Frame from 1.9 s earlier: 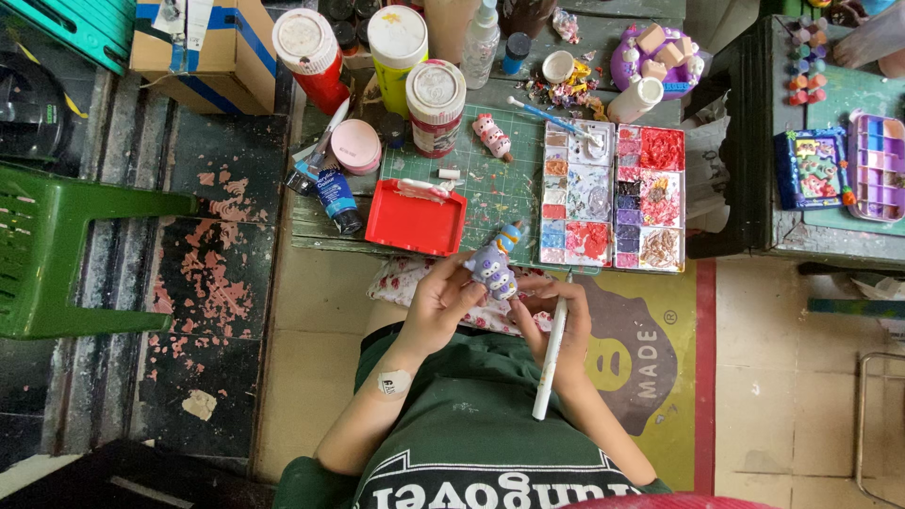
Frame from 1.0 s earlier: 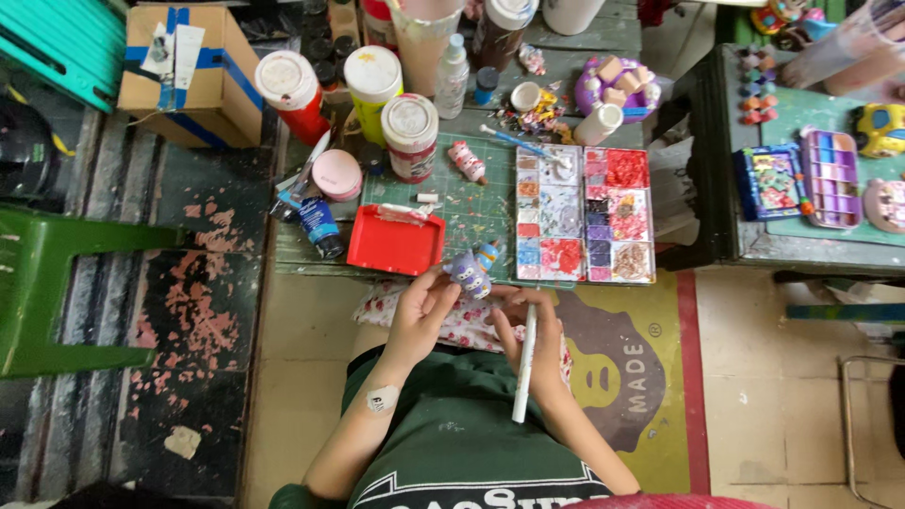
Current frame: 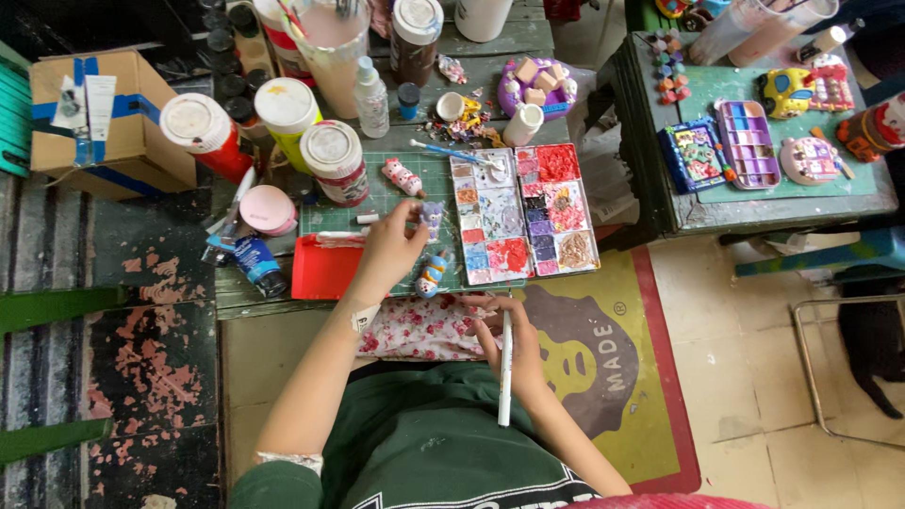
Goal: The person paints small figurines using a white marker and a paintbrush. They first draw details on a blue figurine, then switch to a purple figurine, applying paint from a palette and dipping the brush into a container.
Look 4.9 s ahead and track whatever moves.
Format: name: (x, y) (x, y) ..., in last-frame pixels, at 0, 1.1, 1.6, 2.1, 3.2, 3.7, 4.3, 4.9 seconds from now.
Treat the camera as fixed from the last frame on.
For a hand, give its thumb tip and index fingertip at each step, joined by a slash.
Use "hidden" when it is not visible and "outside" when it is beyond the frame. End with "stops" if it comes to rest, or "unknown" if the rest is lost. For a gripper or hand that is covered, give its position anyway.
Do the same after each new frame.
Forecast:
purple stacked figurine: (430, 219) (411, 217) stops
white marker: (506, 368) (538, 345) (571, 334) (592, 363) (574, 357) (537, 352) (546, 340) (540, 336)
round white bottle cap: (450, 106) (450, 106) (450, 106) (442, 109) (459, 106) (381, 208) (345, 226) (343, 235)
left hand: (426, 225)/(422, 209) (466, 348)/(476, 337) (429, 232)/(433, 221) (430, 131)/(431, 105) (444, 155)/(441, 116) (376, 266)/(365, 232) (361, 282)/(338, 246) (360, 290)/(342, 255)
right hand: (476, 321)/(489, 307) (534, 310)/(500, 311) (548, 304)/(544, 316) (572, 330)/(568, 343) (545, 330)/(547, 340) (499, 330)/(508, 333) (528, 312)/(513, 313) (515, 310)/(512, 307)

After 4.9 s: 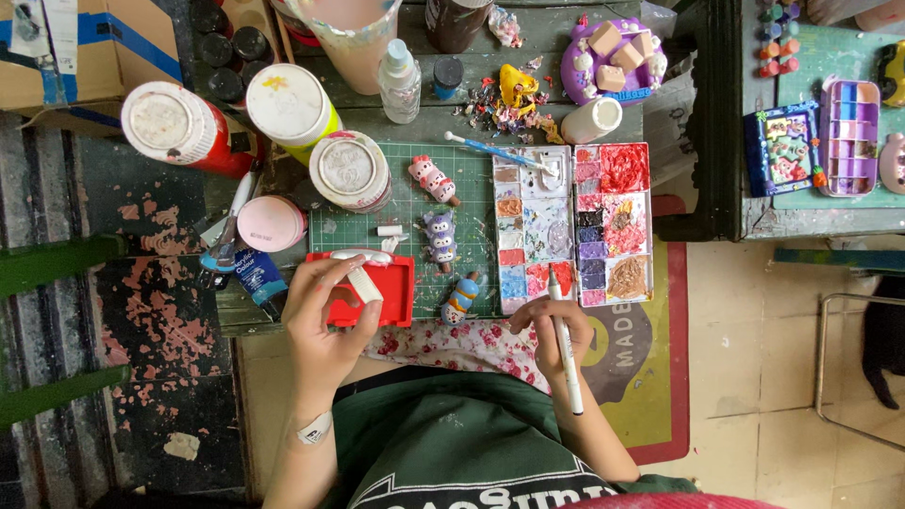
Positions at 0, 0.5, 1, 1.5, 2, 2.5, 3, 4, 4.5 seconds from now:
white marker: (566, 346) (560, 338) (584, 339) (422, 247) (570, 281) (682, 316) (664, 318) (592, 339) (575, 329)
small white marker cap: (389, 230) (389, 230) (389, 230) (389, 230) (525, 233) (667, 265) (646, 265) (480, 299) (471, 307)
round white bottle cap: (363, 284) (366, 272) (372, 272) (337, 269) (371, 238) (599, 103) (584, 118) (614, 111) (614, 111)
left hand: (377, 299)/(358, 259) (385, 285)/(344, 243) (387, 282)/(358, 245) (363, 275)/(324, 243) (400, 247)/(360, 206) (594, 126)/(599, 76) (578, 141)/(585, 92) (480, 310)/(480, 287) (474, 311)/(475, 294)
right hand: (541, 314)/(538, 311) (533, 307)/(538, 304) (571, 302)/(552, 296) (416, 228)/(413, 214) (532, 233)/(566, 224) (653, 273)/(692, 283) (632, 275)/(671, 283) (590, 318)/(567, 306) (570, 304)/(547, 309)

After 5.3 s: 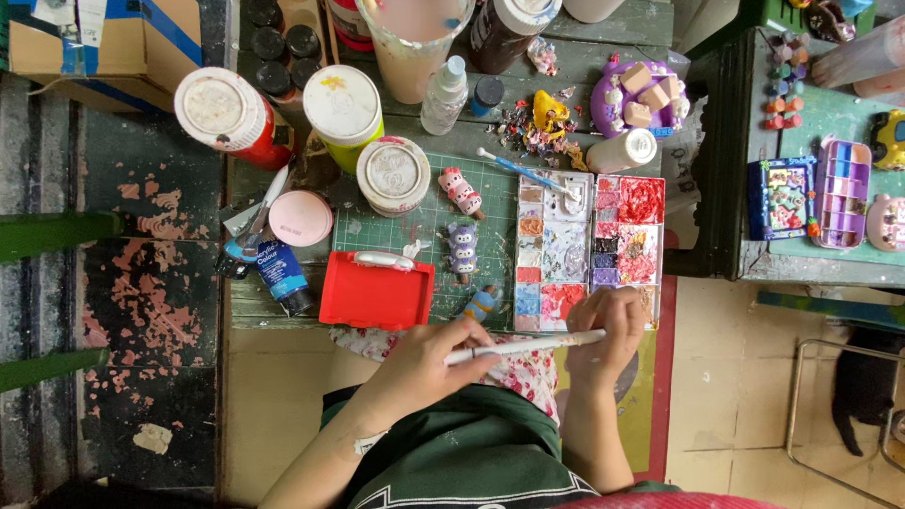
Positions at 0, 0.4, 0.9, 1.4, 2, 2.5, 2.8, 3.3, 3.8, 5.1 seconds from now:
purple stacked figurine: (462, 249) (462, 249) (462, 249) (462, 249) (462, 249) (462, 249) (462, 249) (462, 249) (463, 257) (473, 307)
blue and orange figurine: (481, 304) (481, 304) (481, 304) (480, 307) (423, 260) (428, 235) (428, 238) (423, 242) (423, 240) (460, 244)
white marker: (529, 345) (512, 383) (501, 368) (609, 267) (599, 324) (597, 323) (586, 341) (484, 280) hidden (654, 344)
left hand: (493, 362)/(485, 347) (497, 394)/(488, 411) (460, 366)/(450, 339) (471, 332)/(460, 303) (414, 271)/(419, 235) (421, 247)/(429, 214) (420, 251)/(424, 216) (414, 248)/(417, 217) (415, 250)/(421, 218) (436, 245)/(449, 219)
right hand: (616, 303)/(599, 317) (562, 346)/(547, 371) (552, 350)/(551, 357) (641, 312)/(640, 309) (657, 323)/(642, 327) (658, 319)/(644, 322) (657, 309)/(625, 326) (457, 283)/(492, 251) (452, 275)/(492, 232) (622, 319)/(648, 302)

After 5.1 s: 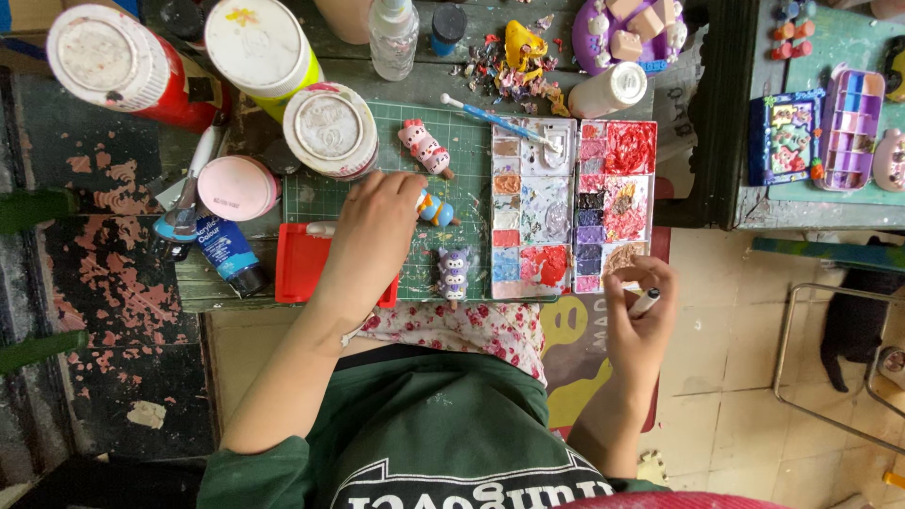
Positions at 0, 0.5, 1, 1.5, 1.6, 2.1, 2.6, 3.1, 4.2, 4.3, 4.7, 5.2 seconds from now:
purple stacked figurine: (452, 273) (452, 273) (458, 284) (445, 292) (447, 292) (439, 278) (447, 259) (447, 260) (433, 271) (429, 271) (360, 265) (361, 260)
white marker: (643, 303) (602, 316) (581, 324) (546, 313) (547, 299) (517, 290) (523, 307) (507, 333) (598, 282) (565, 258) (439, 169) (450, 105)
left hand: (410, 210)/(422, 180) (458, 302)/(453, 229) (462, 318)/(468, 245) (464, 343)/(421, 268) (465, 338)/(420, 269) (459, 314)/(419, 249) (459, 296)/(437, 226) (457, 292)/(438, 223) (455, 298)/(420, 243) (452, 297)/(412, 242) (403, 290)/(297, 243) (404, 290)/(306, 231)
right hand: (611, 278)/(638, 259) (594, 279)/(591, 263) (585, 287)/(573, 268) (601, 283)/(563, 281) (595, 269)/(562, 277) (545, 258)/(527, 276) (532, 314)/(526, 299) (525, 328)/(511, 317) (610, 269)/(600, 259) (570, 243)/(556, 222) (462, 200)/(451, 161) (470, 126)/(479, 107)

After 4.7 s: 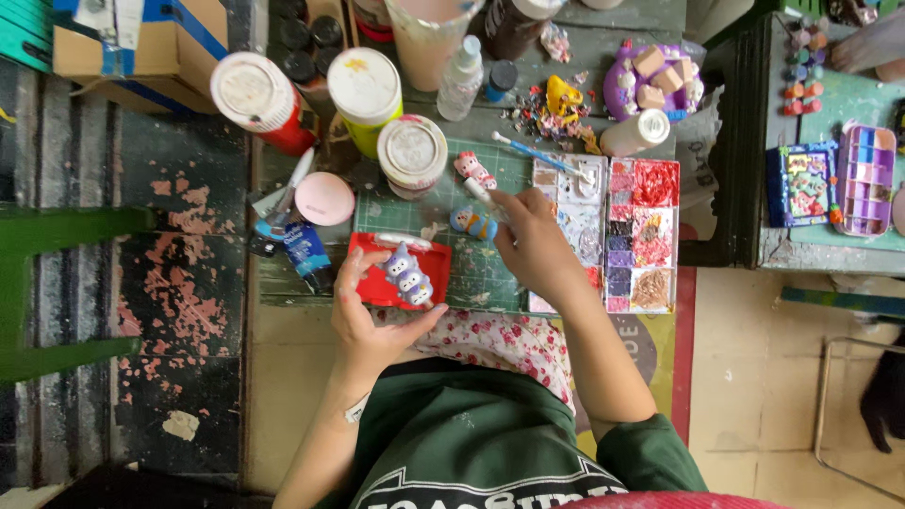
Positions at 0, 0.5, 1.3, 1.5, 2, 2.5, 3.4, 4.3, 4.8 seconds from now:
purple stacked figurine: (409, 277) (409, 273) (408, 276) (402, 264) (411, 267) (398, 269) (338, 297) (331, 298) (266, 327)
white marker: (484, 195) (494, 143) (501, 175) stops
thin red paintbrush: hidden outside outside outside outside outside (502, 352) (451, 387) (391, 332)
floral cloth: (495, 342) (495, 342) (495, 342) (495, 342) (495, 342) (495, 342) (495, 342) (471, 343) (467, 340)
left hand: (443, 305)/(358, 252) (445, 304)/(365, 243) (441, 312)/(364, 245) (438, 300)/(364, 246) (448, 304)/(371, 244) (438, 305)/(358, 247) (387, 326)/(287, 281) (381, 330)/(278, 281) (335, 355)/(192, 318)
right hand: (500, 227)/(492, 191) (507, 164)/(517, 148) outside outside outside outside (498, 350)/(497, 348) (437, 399)/(445, 383) (415, 372)/(397, 360)

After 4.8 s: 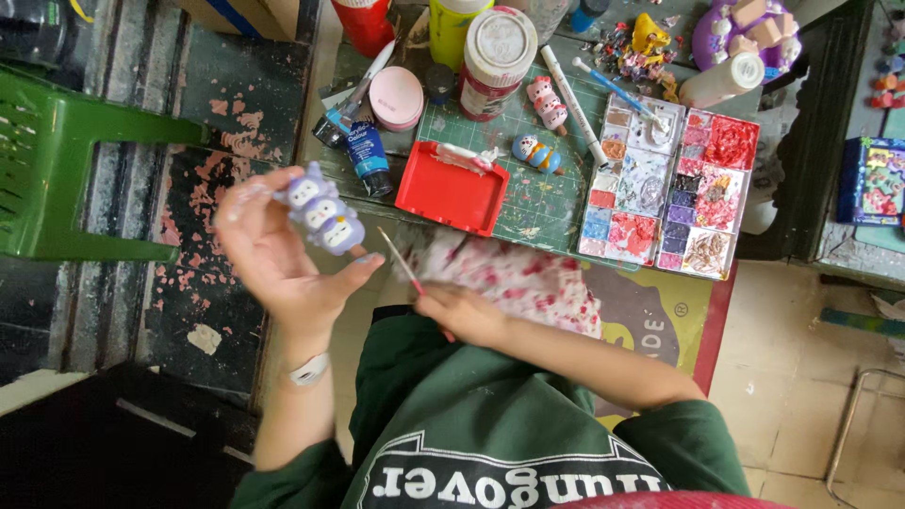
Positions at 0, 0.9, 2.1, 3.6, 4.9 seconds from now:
purple stacked figurine: (324, 213) (394, 235) (453, 257) (472, 268) (471, 270)
thin red paintbrush: (417, 283) (583, 300) (614, 309) (701, 244) (702, 236)
floral cloth: (502, 286) (520, 303) stops
left hand: (383, 258)/(258, 188) (431, 281)/(345, 209) (481, 301)/(426, 227) (495, 311)/(436, 240) (498, 312)/(440, 248)
right hand: (438, 322)/(422, 306) (561, 296)/(566, 299) (627, 302)/(619, 296) (672, 219)/(672, 221) (669, 204)/(665, 208)

